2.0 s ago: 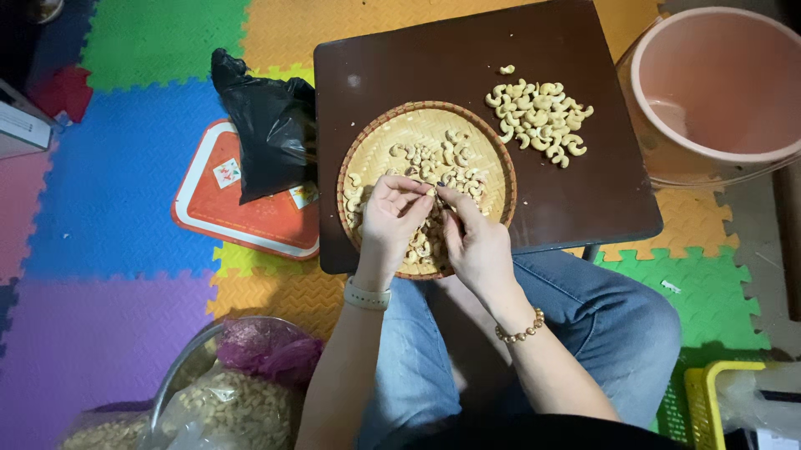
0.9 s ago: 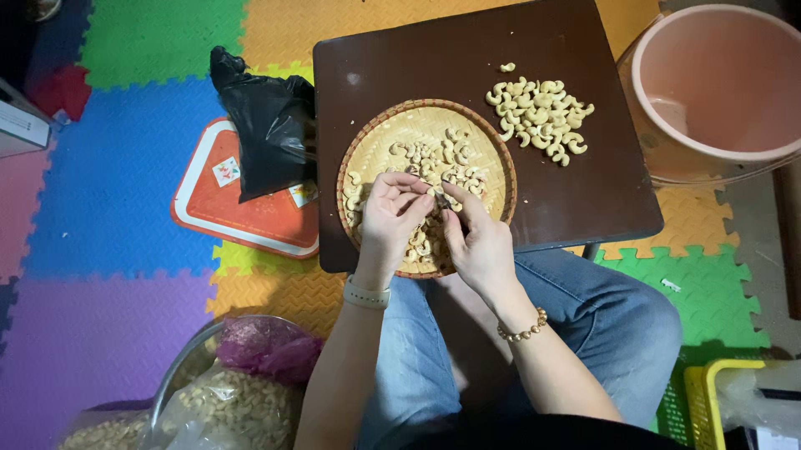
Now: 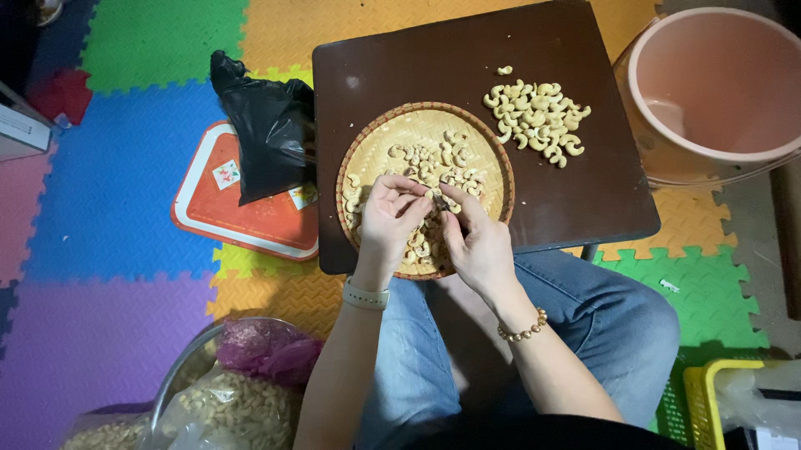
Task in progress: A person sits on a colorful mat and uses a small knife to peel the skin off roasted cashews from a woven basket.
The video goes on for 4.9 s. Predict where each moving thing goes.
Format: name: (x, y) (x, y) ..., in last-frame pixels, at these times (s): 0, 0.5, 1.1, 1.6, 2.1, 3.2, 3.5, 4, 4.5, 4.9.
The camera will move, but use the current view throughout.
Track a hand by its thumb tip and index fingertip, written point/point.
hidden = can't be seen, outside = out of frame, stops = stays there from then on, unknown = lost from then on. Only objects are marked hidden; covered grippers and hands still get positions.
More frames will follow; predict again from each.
small peeling knife: (442, 205) (443, 204) (443, 204) (443, 204) (442, 203) (443, 203) (443, 202) (444, 206) (489, 240) (512, 260)
cashew nut: (429, 194) (431, 192) (430, 193) (430, 191) (429, 192) (430, 192) (430, 192) (433, 196) (479, 230) (498, 248)
left hand: (429, 205)/(412, 192) (429, 205)/(411, 195) (427, 204)/(411, 195) (425, 203)/(409, 195) (426, 203)/(410, 194) (425, 202)/(410, 194) (428, 203)/(412, 193) (431, 205)/(415, 194) (477, 236)/(465, 223) (497, 250)/(495, 242)
right hand: (448, 218)/(441, 191) (449, 216)/(439, 192) (449, 217)/(439, 191) (451, 220)/(442, 192) (451, 217)/(438, 192) (446, 217)/(436, 191) (451, 218)/(440, 186) (446, 217)/(436, 193) (490, 254)/(486, 232) (513, 274)/(514, 251)

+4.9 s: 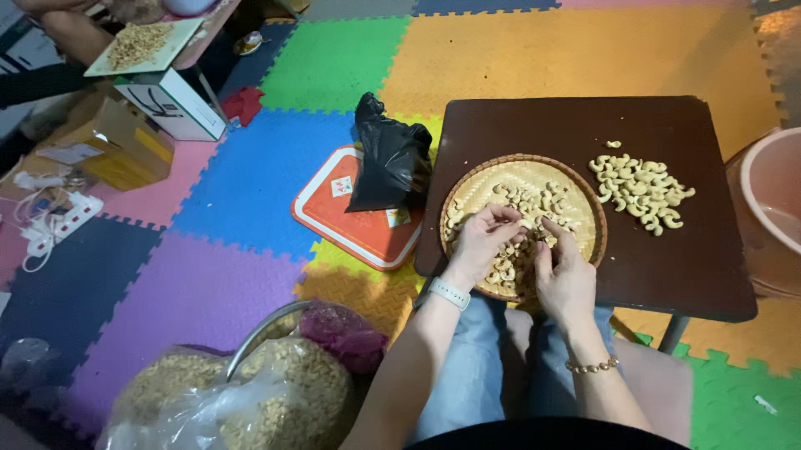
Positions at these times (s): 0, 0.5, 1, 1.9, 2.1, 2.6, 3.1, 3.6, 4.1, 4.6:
small peeling knife: (539, 238) (537, 232) (466, 251) (478, 189) (470, 190) (468, 187) stops
cashew nut: (524, 224) (520, 215) (453, 238) (463, 165) (455, 169) stops
left hand: (523, 226)/(520, 217) (518, 220)/(518, 207) (447, 247)/(447, 234) (459, 174)/(459, 160) (452, 175)/(453, 163) (452, 178)/(446, 166) (451, 179)/(445, 172) stops
right hand: (540, 252)/(542, 227) (536, 247)/(538, 221) (467, 264)/(464, 238) (482, 204)/(479, 168) (477, 205)/(474, 167) (474, 203)/(466, 168) (471, 201)/(465, 159) stops

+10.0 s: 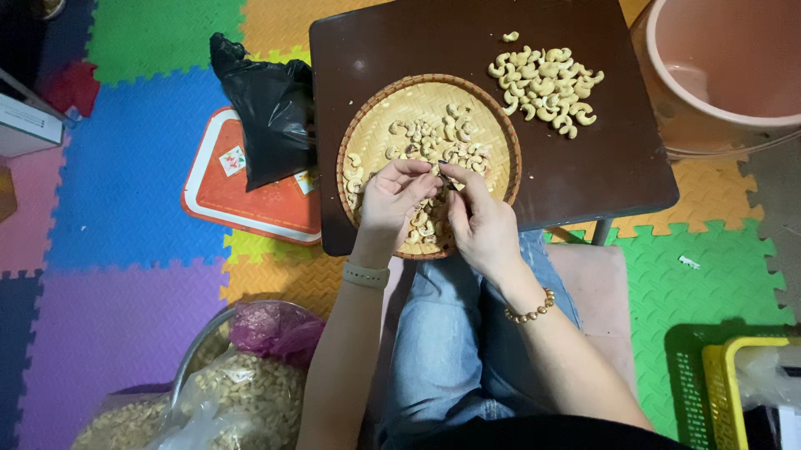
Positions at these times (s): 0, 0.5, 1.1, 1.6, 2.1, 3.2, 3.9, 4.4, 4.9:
left hand: (430, 183)/(427, 172) (431, 183)/(428, 170) (431, 176)/(421, 170) (427, 178)/(417, 168) (432, 183)/(421, 170) (422, 175)/(422, 168) (419, 171)/(428, 160) stops

